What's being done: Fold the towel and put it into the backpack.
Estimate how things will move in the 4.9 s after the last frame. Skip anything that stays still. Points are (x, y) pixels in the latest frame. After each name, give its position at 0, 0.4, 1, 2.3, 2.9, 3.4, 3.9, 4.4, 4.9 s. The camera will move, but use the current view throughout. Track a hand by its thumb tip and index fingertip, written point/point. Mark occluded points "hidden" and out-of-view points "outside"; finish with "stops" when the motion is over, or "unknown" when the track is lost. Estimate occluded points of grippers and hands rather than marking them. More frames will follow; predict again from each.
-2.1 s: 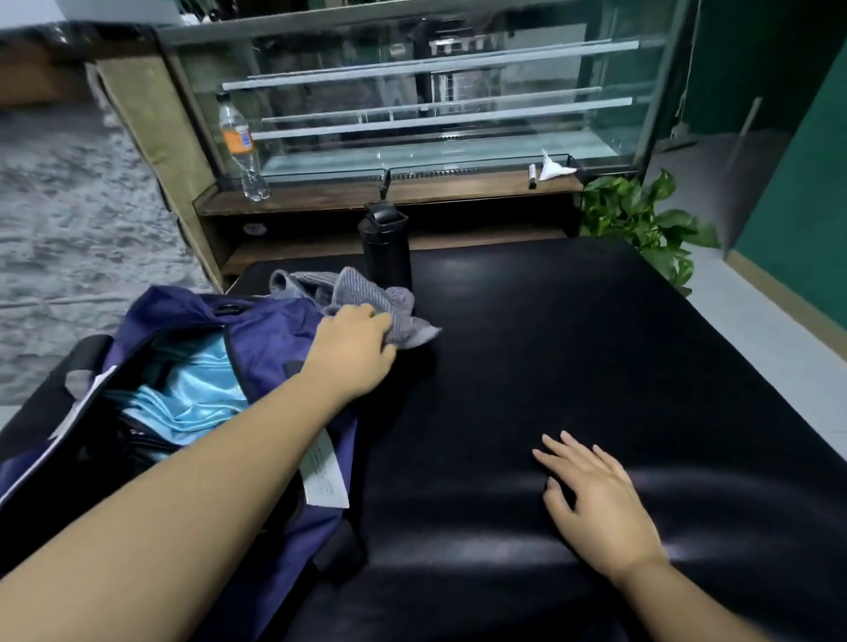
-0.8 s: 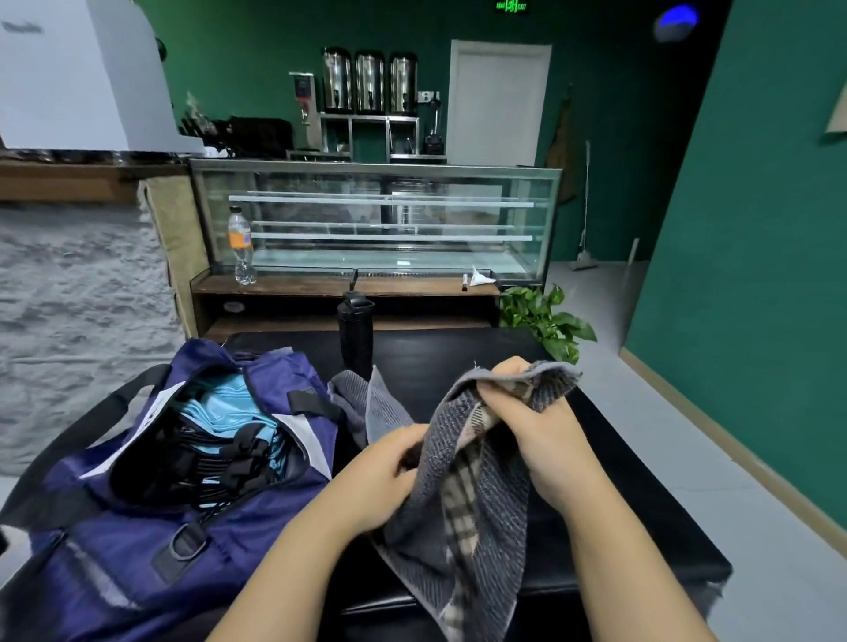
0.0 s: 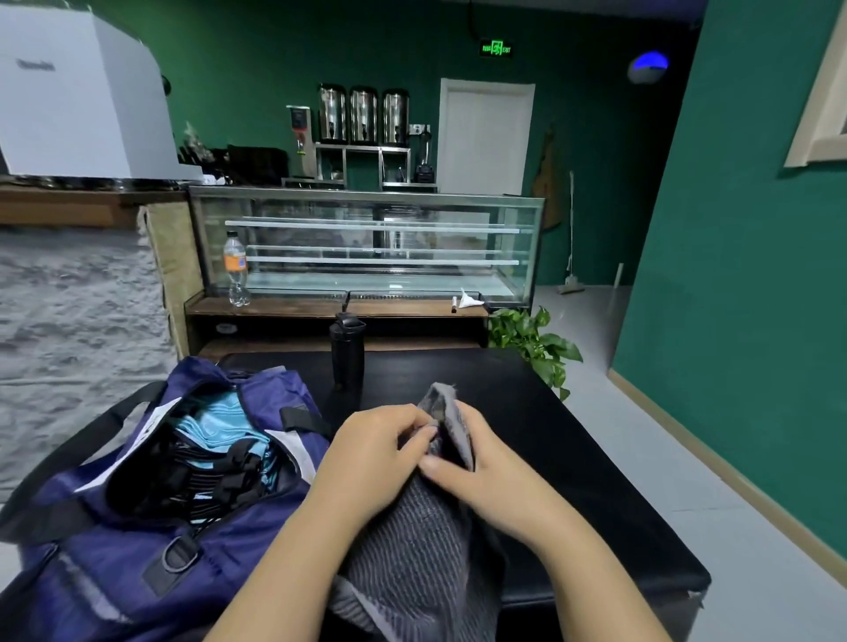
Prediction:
gray striped towel: (421, 543) (449, 526) (477, 512) (402, 527) (474, 427) (456, 438) (449, 462) (447, 466) (439, 438)
left hand: (431, 427)/(435, 436) (435, 472)/(438, 462) (364, 460)/(343, 489) (428, 417)/(397, 438) (383, 419)/(344, 419) (383, 361)/(348, 357) (319, 398)/(294, 389) (319, 391)/(284, 379) (310, 323)/(286, 314)
right hand: (419, 453)/(428, 394) (466, 436)/(459, 427) (571, 425)/(568, 427) (425, 410)/(411, 423) (550, 277)/(539, 288) (570, 284)/(561, 293) (555, 325)/(555, 325) (561, 358)/(547, 354) (571, 323)/(583, 328)

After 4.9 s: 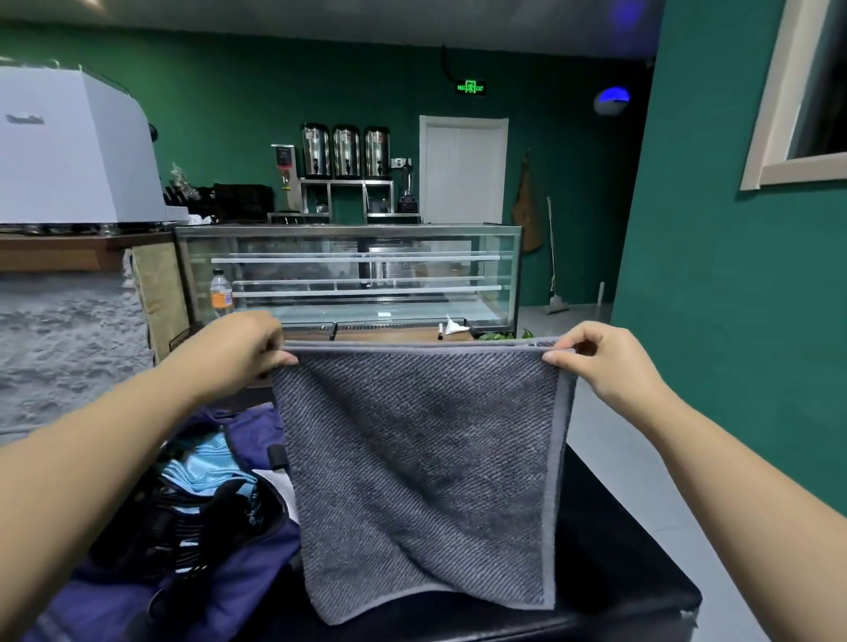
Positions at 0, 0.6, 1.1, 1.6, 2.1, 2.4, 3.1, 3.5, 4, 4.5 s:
gray striped towel: (423, 470) (415, 433) (419, 458) (433, 482) (423, 490) (421, 442) (401, 389) (418, 528) (430, 628) outside
left hand: (295, 362)/(271, 355) (291, 288)/(282, 293) (328, 326)/(345, 316) (420, 322)/(404, 329) (358, 408)/(319, 400) (383, 352)/(354, 361) (361, 312)/(345, 312) (374, 521)/(356, 508) (386, 557)/(375, 556) (364, 568)/(357, 576)
right hand: (544, 350)/(555, 355) (560, 296)/(554, 301) (484, 328)/(483, 337) (420, 319)/(408, 341) (466, 326)/(459, 341) (491, 321)/(489, 326) (463, 300)/(457, 302) (472, 486)/(472, 489) (479, 541)/(473, 549) (453, 551)/(455, 562)

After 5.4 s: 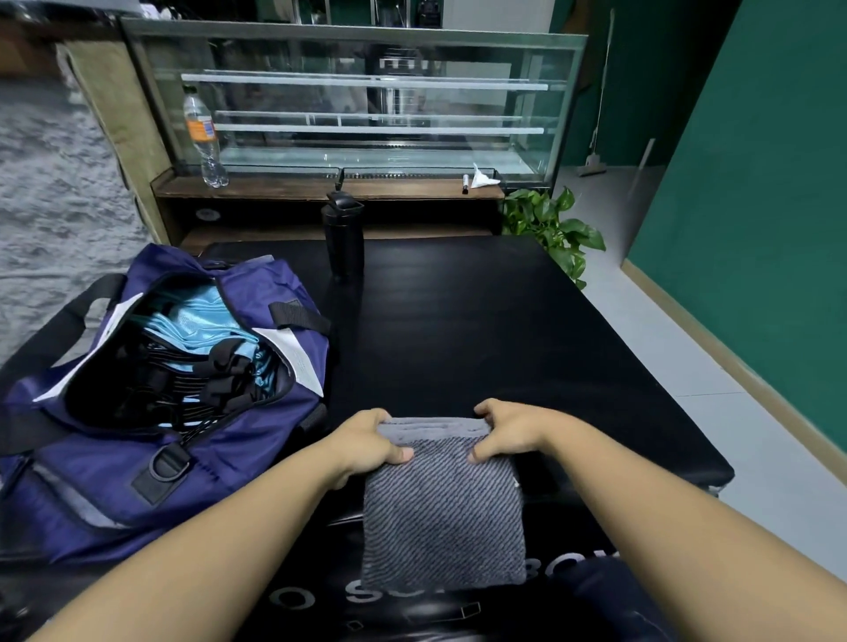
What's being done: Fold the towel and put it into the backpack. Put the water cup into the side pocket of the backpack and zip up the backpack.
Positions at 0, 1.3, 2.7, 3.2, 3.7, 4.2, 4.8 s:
gray striped towel: (443, 506) (428, 442) (153, 405) (176, 429) (7, 416) stops
purple duffel backpack: (179, 390) (179, 390) (145, 399) (170, 405) (198, 396) (202, 420) (228, 376)
left hand: (412, 456)/(401, 438) (422, 461)/(410, 435) (145, 448)/(115, 473) (132, 412)/(123, 399) (161, 298)/(161, 317) (197, 332)/(203, 338) (210, 272)/(235, 269)
right hand: (465, 456)/(473, 408) (447, 457)/(449, 403) (208, 424)/(198, 395) (200, 392)/(220, 366) (271, 316)/(282, 333) (216, 382)/(209, 391) (343, 344)/(367, 285)

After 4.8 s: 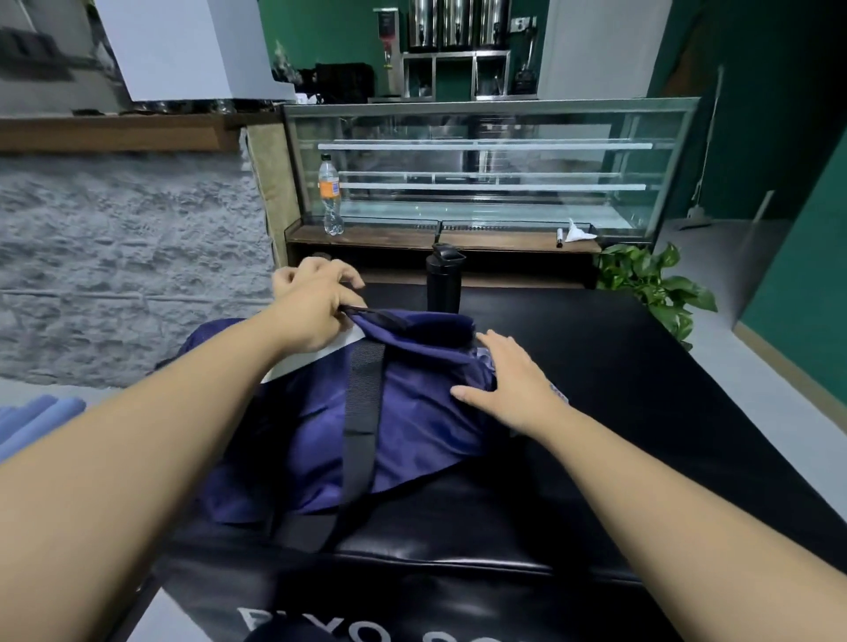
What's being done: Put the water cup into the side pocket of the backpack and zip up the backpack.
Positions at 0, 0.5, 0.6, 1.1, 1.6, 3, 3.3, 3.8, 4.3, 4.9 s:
purple duffel backpack: (351, 404) (318, 413) (320, 415) (338, 415) (350, 404) (321, 436) (320, 442) (330, 426) (356, 398) (356, 379)
black sport water cup: (443, 282) (443, 282) (443, 282) (443, 282) (442, 282) (550, 451) (557, 433) (570, 409) (520, 412) (502, 398)
left hand: (351, 313)/(369, 311) (461, 342)/(449, 332) (460, 345)/(452, 333) (446, 361)/(462, 344) (436, 367)/(458, 345) (460, 437)/(428, 459) (461, 437)/(440, 410) (500, 364)/(482, 382) (528, 339)/(503, 353) (550, 322)/(519, 328)
right hand: (453, 387)/(476, 333) (462, 382)/(465, 403) (488, 366)/(472, 376) (464, 302)/(470, 272) (440, 267)/(451, 262) (587, 397)/(594, 405) (596, 396)/(610, 401) (637, 370)/(611, 381) (562, 397)/(549, 400) (500, 376)/(485, 382)

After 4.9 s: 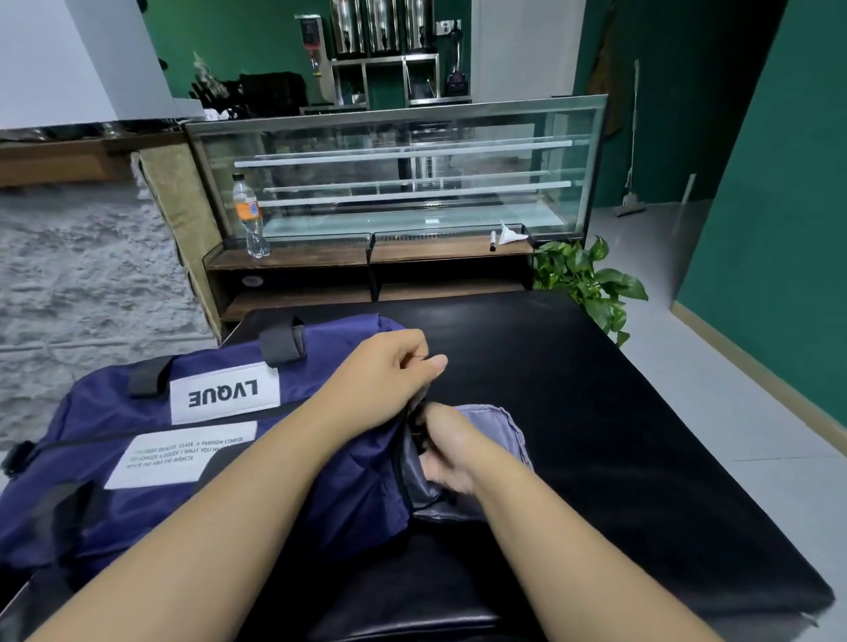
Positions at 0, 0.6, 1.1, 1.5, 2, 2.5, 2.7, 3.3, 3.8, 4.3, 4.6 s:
purple duffel backpack: (225, 450) (240, 479) (220, 486) (228, 494) (344, 498) (326, 502) (349, 509) (374, 501) (375, 491) stops
left hand: (443, 356)/(405, 370) (427, 434)/(427, 377) (400, 460)/(403, 377) (414, 456)/(413, 408) (533, 459)/(533, 394) (497, 452)/(499, 402) (410, 453)/(424, 417) (152, 468)/(163, 446) (158, 471)/(120, 511) (155, 474)/(164, 457) (146, 458)/(135, 496)
right hand: (408, 414)/(391, 424) (420, 411)/(416, 430) (440, 407)/(433, 438) (441, 424)/(434, 450) (573, 444)/(550, 454) (529, 416)/(537, 397) (467, 431)/(468, 403) (212, 459)/(203, 453) (154, 511)/(169, 490) (169, 506)/(213, 471) (170, 505)/(218, 479)

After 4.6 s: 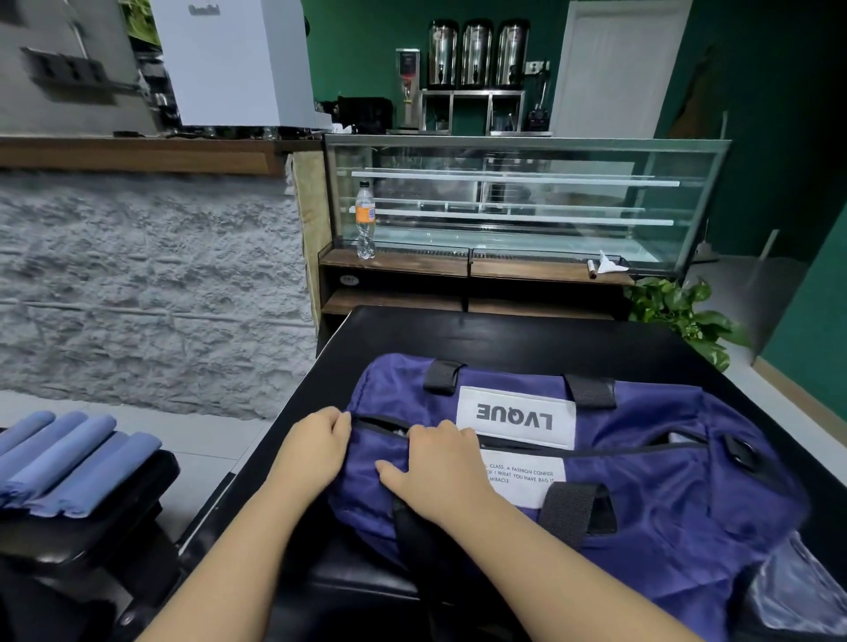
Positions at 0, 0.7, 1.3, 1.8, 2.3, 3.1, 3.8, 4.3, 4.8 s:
purple duffel backpack: (556, 477) (563, 471) (559, 475) (568, 474) (566, 498) (549, 505) (539, 491) (535, 480) (532, 476)
left hand: (344, 411)/(336, 442) (358, 392)/(369, 414) (329, 408)/(340, 409) (358, 420)/(358, 409) (491, 465)/(524, 423) (473, 443)/(492, 435) (815, 443)/(810, 424) (756, 453)/(727, 433) (733, 418)/(714, 441)
right hand: (380, 453)/(410, 440) (369, 391)/(362, 388) (432, 393)/(428, 400) (560, 414)/(557, 423) (575, 440)/(569, 449) (755, 429)/(740, 429) (729, 486)/(702, 436) (750, 479)/(724, 495) (756, 493)/(735, 488)

